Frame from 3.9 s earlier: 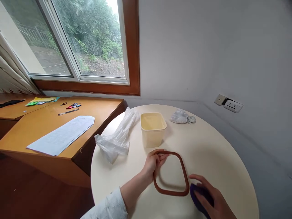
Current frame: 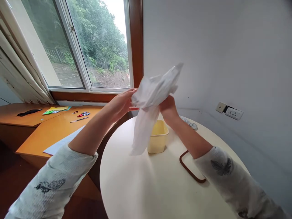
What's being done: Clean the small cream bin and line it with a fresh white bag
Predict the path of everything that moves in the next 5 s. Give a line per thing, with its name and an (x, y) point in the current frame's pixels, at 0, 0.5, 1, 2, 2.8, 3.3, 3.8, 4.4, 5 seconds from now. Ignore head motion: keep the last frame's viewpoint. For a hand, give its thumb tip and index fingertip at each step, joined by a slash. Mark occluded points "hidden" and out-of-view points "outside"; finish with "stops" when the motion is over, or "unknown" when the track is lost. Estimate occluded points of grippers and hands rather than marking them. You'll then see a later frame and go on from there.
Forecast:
white plastic bin bag: (151, 99) (173, 72) (174, 95) (161, 112) (158, 113) (154, 133) (156, 136) (158, 147) (155, 138)
left hand: (140, 93)/(144, 93) (159, 108)/(156, 106) (164, 123)/(163, 121) (161, 109)/(158, 106) (139, 105)/(141, 104) (132, 119)/(132, 124) (135, 131)/(135, 134) (134, 135)/(132, 135) (141, 125)/(141, 129)
right hand: (155, 98)/(154, 99) (175, 66)/(175, 65) (176, 90)/(177, 90) (155, 113)/(153, 109) (176, 111)/(177, 109) (197, 135)/(182, 121) (178, 133)/(174, 129) (182, 123)/(181, 124) unknown

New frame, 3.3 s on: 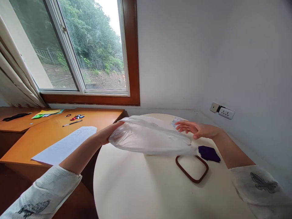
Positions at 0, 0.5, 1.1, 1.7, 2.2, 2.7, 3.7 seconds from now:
white plastic bin bag: (149, 136) (150, 140) (152, 150) (150, 140) (150, 142) (152, 148) (152, 148)
left hand: (126, 122)/(127, 127) (129, 135)/(129, 138) (129, 139)/(127, 138) (136, 127)/(136, 131) (133, 136)/(129, 135) (148, 144)/(145, 149) (148, 140)/(147, 133)
right hand: (190, 137)/(176, 123) (172, 136)/(169, 131) (176, 125)/(176, 125) unknown

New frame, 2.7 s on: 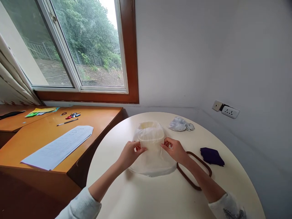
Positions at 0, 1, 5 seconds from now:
small cream bin: (151, 139) (151, 139) (157, 157)
white plastic bin bag: (151, 152) (151, 154) (148, 170)
left hand: (147, 148)/(143, 152) (147, 145)/(145, 136) (150, 143)/(149, 148)
right hand: (161, 145)/(165, 147) (175, 142)/(168, 139) (148, 161)/(145, 154)

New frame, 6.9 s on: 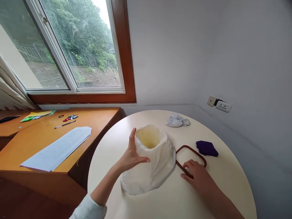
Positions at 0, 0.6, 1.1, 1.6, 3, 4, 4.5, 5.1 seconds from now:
white plastic bin bag: (149, 161) (151, 159) (150, 156) (150, 153) stops
brown bin rim ring: (191, 161) (195, 145) (160, 117) (153, 128) (150, 127) (156, 114) (159, 135) (152, 126)
left hand: (150, 159)/(134, 128) (142, 149)/(130, 127) (141, 122)/(144, 121) (138, 122)/(141, 127) (137, 121)/(138, 123) (139, 119)/(140, 125) (138, 116)/(144, 112) (139, 121)/(140, 114)
right hand: (184, 172)/(184, 169) (195, 155)/(194, 153) (172, 131)/(169, 130) (167, 135)/(164, 138) (164, 133)/(161, 134) (170, 121)/(168, 112) (171, 124)/(166, 123) (169, 120)/(169, 109)

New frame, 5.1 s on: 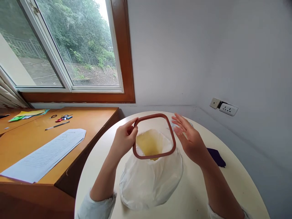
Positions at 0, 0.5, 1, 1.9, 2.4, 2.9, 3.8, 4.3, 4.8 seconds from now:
small cream bin: (152, 156) (152, 156) (152, 156) (151, 155) (152, 156) (154, 162) (166, 192) (189, 159) (209, 144)
white plastic bin bag: (151, 172) (151, 172) (151, 172) (151, 171) (151, 172) (155, 185) (166, 197) (185, 177) (203, 153)
brown bin rim ring: (154, 136) (152, 138) (153, 142) (153, 145) (153, 146) (154, 147) (166, 188) (189, 146) (211, 131)
dark purple cloth: (216, 158) (216, 158) (216, 158) (216, 158) (216, 158) (216, 158) (215, 158) (227, 174) (239, 195)
left hand: (138, 128)/(140, 119) (137, 133)/(138, 138) (138, 137)/(136, 143) (145, 142)/(138, 145) (147, 143)/(140, 137) unknown
right hand: (174, 129)/(174, 115) (165, 131)/(161, 122) (165, 132)/(158, 128) (162, 137)/(158, 129) (163, 137)/(159, 131) (165, 132)/(161, 125) (203, 159)/(204, 150) (216, 178)/(216, 166) (225, 202)/(223, 184)

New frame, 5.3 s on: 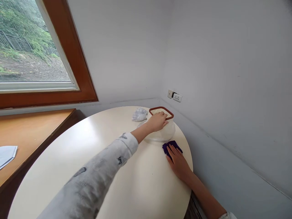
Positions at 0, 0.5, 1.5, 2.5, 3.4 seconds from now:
small cream bin: (161, 123) (160, 124) (160, 124) (159, 123) (120, 144)
white plastic bin bag: (160, 131) (157, 129) (157, 129) (155, 128) (122, 154)
brown bin rim ring: (162, 113) (161, 115) (161, 115) (160, 114) (120, 133)
left hand: (167, 122)/(166, 119) (110, 182)/(116, 156) (107, 191)/(112, 166) (112, 150)/(109, 153) unknown
right hand: (167, 156)/(167, 147) (146, 163)/(142, 151) (126, 178)/(122, 162) (168, 122)/(163, 120) (127, 143)/(126, 145)

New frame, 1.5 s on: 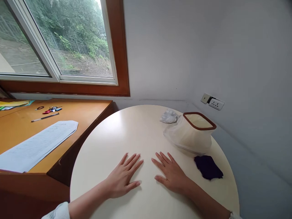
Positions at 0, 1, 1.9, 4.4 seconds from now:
small cream bin: (197, 131) (196, 130) (156, 143) hidden
white plastic bin bag: (191, 135) (189, 134) (155, 153) hidden
brown bin rim ring: (199, 121) (199, 120) (158, 131) (201, 106)
left hand: (139, 183)/(144, 161) (143, 145)/(141, 147) unknown
right hand: (157, 178)/(152, 160) (210, 132)/(202, 127) (166, 144)/(163, 146) (200, 121)/(196, 118)

